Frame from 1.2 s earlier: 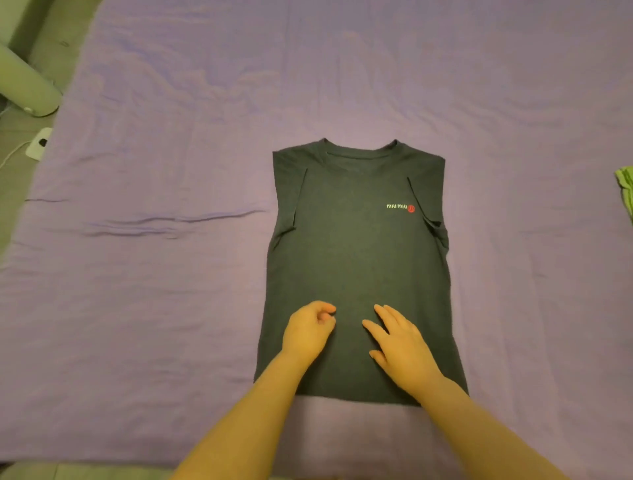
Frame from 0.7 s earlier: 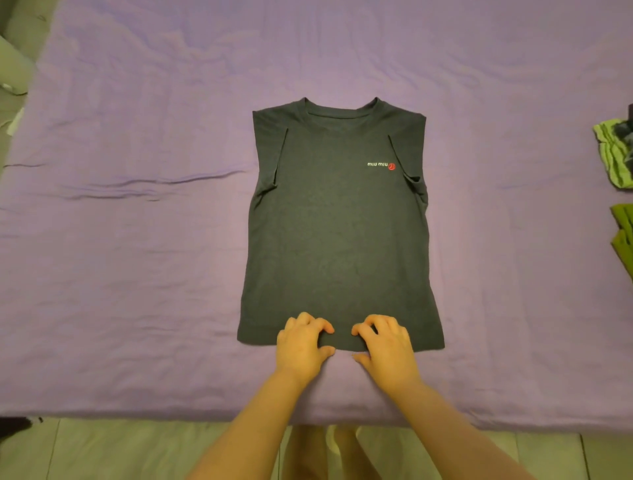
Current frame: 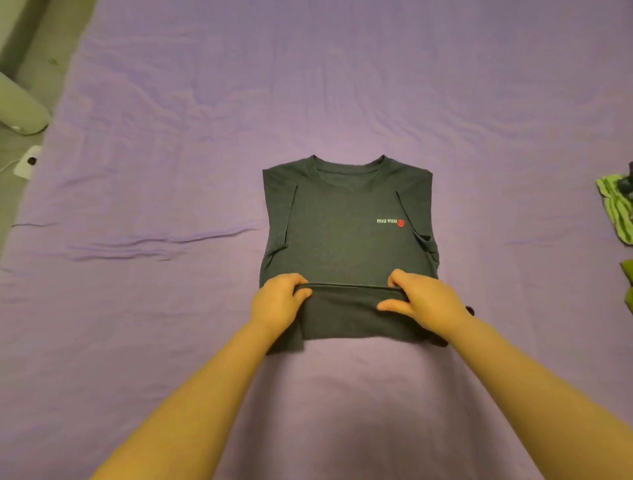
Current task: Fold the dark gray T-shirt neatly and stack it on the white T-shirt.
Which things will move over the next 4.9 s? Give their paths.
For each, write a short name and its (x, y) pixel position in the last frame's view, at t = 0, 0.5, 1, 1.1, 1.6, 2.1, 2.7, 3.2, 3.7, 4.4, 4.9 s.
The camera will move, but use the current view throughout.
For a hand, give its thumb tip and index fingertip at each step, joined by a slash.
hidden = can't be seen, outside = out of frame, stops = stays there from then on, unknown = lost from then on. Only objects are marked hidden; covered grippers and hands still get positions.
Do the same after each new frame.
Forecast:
dark gray T-shirt: (350, 262) (349, 221) (352, 203) (353, 200) (349, 203) (349, 203) (350, 209) (359, 217) (376, 212) (384, 228) (428, 251)
left hand: (308, 286)/(305, 287) (286, 186)/(286, 193) (298, 150)/(297, 148) (307, 152)/(308, 147) (302, 180)/(308, 168) (267, 215)/(257, 218) (266, 231)/(269, 238) (270, 238)/(276, 233) (374, 229)/(380, 221) (371, 230)/(347, 212) (422, 231)/(419, 216)
right hand: (378, 302)/(396, 292) (402, 185)/(415, 194) (409, 156)/(413, 148) (396, 172)/(398, 158) (354, 199)/(366, 170) (290, 212)/(294, 181) (292, 227)/(302, 207) (272, 199)/(282, 184) (377, 172)/(384, 142) (414, 214)/(436, 212) (480, 227)/(482, 208)

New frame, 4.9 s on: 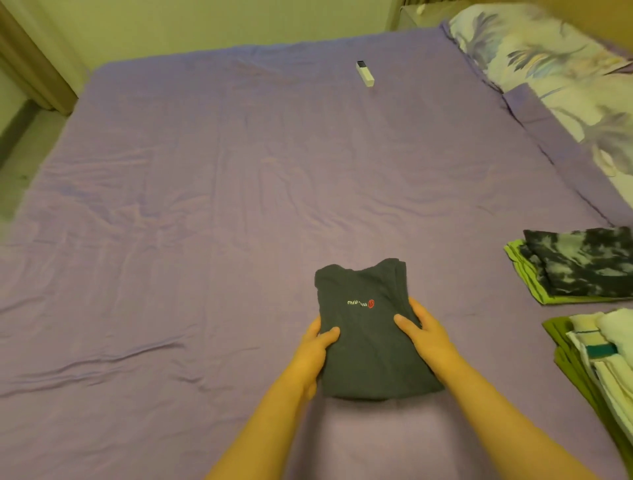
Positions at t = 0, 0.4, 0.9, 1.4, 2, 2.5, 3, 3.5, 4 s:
dark gray T-shirt: (370, 332) (470, 361) outside outside (565, 410) stops
folded tie-dye and lime green garments: (576, 264) (576, 264) (576, 264) (576, 264) (576, 264) (576, 264) (562, 270) outside outside
left hand: (339, 327)/(337, 310) (478, 413)/(460, 361) outside outside outside (575, 271)/(529, 272) (556, 249)/(549, 265) outside outside
right hand: (395, 314)/(398, 292) (570, 391)/(568, 345) outside outside outside outside (610, 268)/(617, 266) outside outside

